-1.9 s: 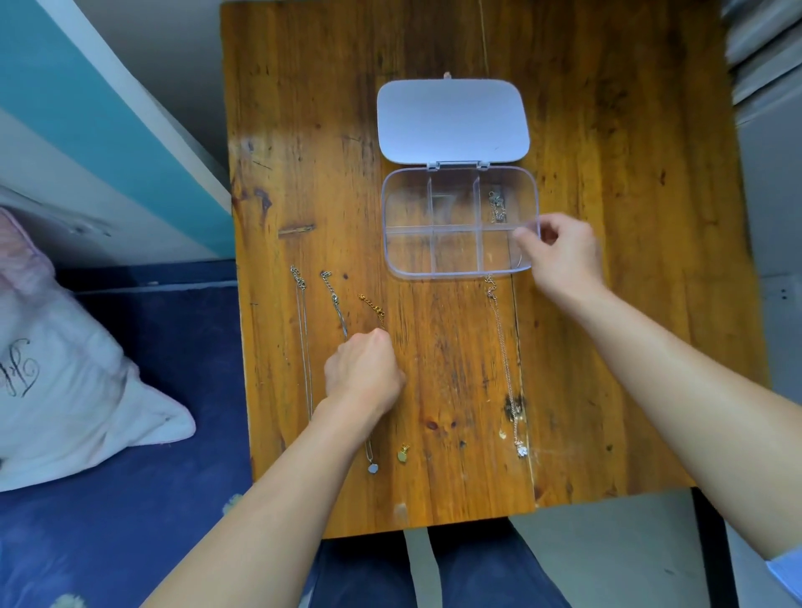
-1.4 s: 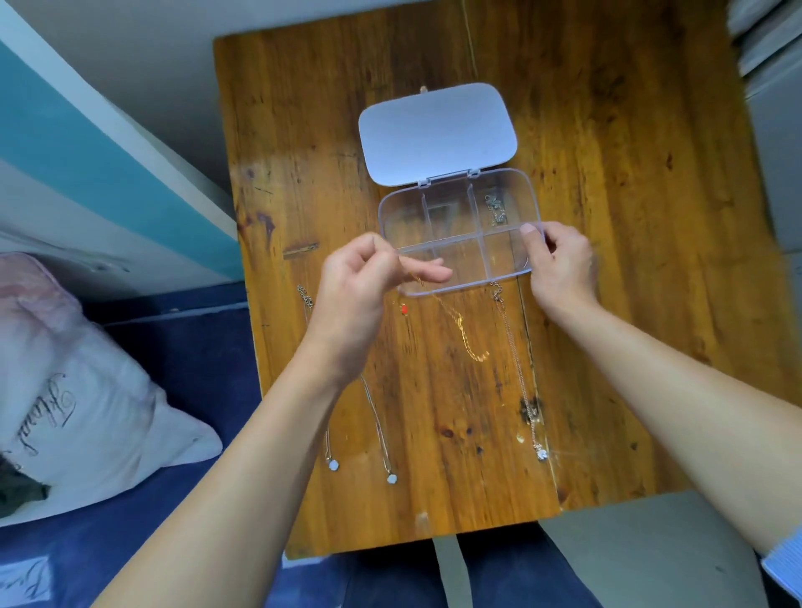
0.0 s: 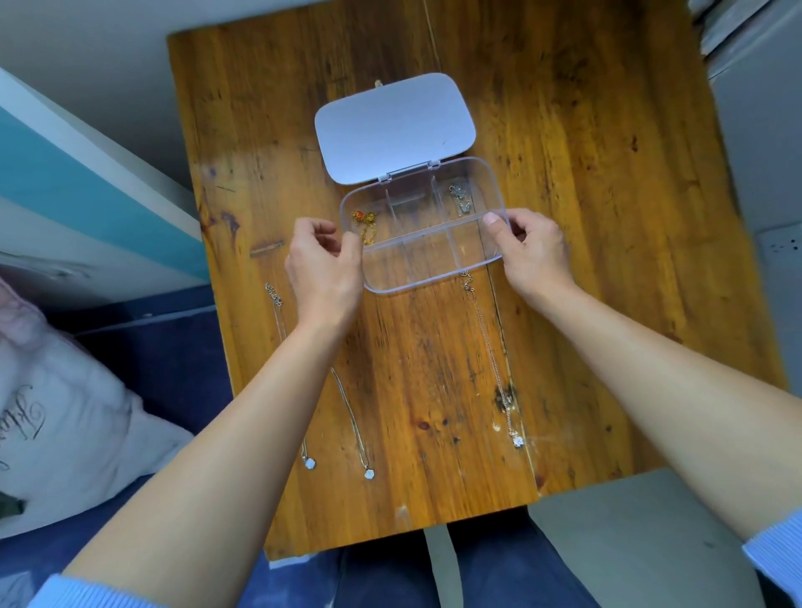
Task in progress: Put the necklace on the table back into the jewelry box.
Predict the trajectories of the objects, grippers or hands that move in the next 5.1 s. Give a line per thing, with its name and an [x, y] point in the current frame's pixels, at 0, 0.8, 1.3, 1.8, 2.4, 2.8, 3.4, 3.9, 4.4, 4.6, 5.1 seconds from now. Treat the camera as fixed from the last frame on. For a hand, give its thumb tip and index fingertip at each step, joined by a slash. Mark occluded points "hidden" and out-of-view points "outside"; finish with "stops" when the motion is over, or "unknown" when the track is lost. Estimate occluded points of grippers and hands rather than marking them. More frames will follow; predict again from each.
thin rose-gold necklace with sparkly pendant: [491, 357] [479, 335] [506, 201] [502, 224] [497, 228] [464, 250] stops
silver necklace with round blue pendant: [343, 395] [343, 395] [343, 395] [343, 395] [343, 395] [343, 395] [343, 395] [329, 367] [376, 254] [366, 204] [406, 218]
left hand: [346, 233]/[336, 227] [366, 249]/[355, 265] [366, 250]/[353, 266] [368, 249]/[355, 264] [369, 250]/[354, 265] [369, 249]/[354, 263] [319, 295]/[312, 308] [337, 360]/[334, 373] [333, 226]/[347, 240] [352, 156]/[374, 156] [395, 176]/[397, 180]
right hand: [490, 213]/[493, 214] [488, 344]/[486, 356] [545, 138]/[535, 147] [529, 177]/[526, 180] [524, 179]/[519, 184] [510, 215]/[510, 211] [513, 213]/[521, 211] [511, 244]/[504, 235] stops

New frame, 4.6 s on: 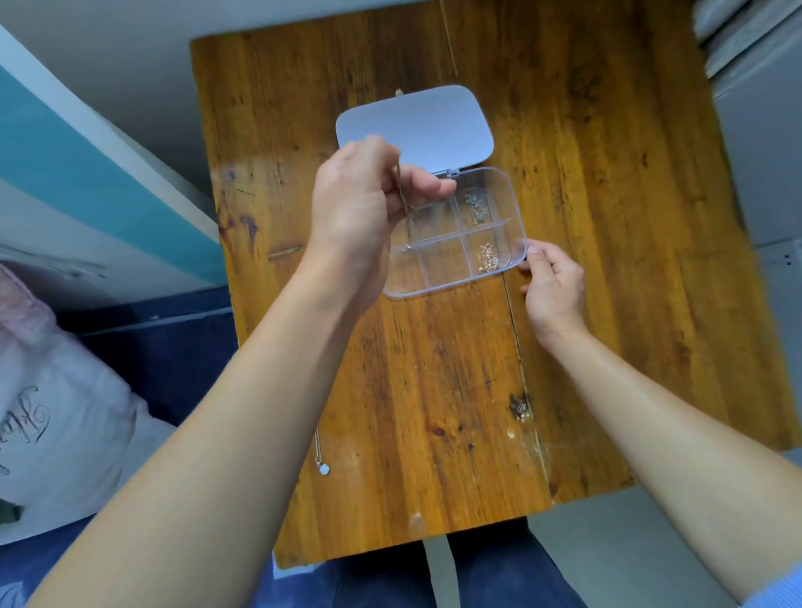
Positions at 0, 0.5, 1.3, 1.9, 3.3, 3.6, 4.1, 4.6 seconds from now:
silver necklace with round blue pendant: [405, 211] [434, 225] [418, 263] stops
thin silver necklace with round white pendant: [318, 446] [318, 446] [318, 446] [318, 446] [446, 381] [709, 301] outside outside
left hand: [388, 163]/[409, 164] [423, 184]/[425, 188] [414, 222]/[421, 218] [313, 285]/[285, 302] [389, 275]/[381, 262] [607, 195]/[615, 194] [684, 179]/[691, 183] [645, 165]/[630, 166]
right hand: [535, 251]/[519, 243] [531, 250]/[516, 245] [532, 246]/[514, 245] [515, 250]/[502, 260] [478, 438]/[479, 432] [644, 386]/[648, 382] [714, 356]/[725, 367] [706, 331]/[715, 339]

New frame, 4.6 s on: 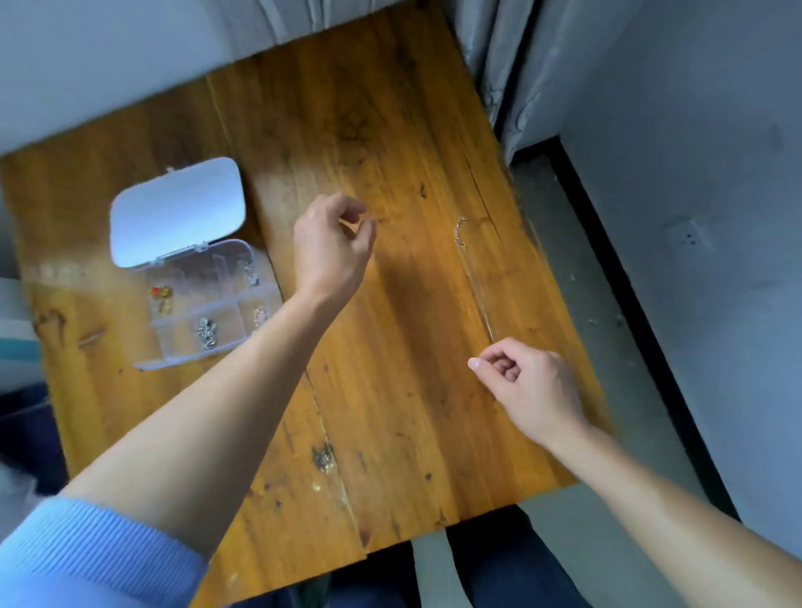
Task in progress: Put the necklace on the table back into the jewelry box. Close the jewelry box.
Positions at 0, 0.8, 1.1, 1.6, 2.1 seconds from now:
clear jewelry box with white lid: [205, 303] [223, 301] [207, 300] stops
thin silver necklace with round white pendant: [477, 295] [268, 375] stops
left hand: [368, 212]/[364, 212] [108, 332]/[140, 336] [108, 331]/[137, 334] [84, 335]/[140, 341] [133, 332]/[132, 329]
right hand: [473, 363]/[484, 370] [230, 197]/[235, 188] [198, 177]/[199, 162] [256, 301]/[243, 273] [278, 327]/[244, 278]

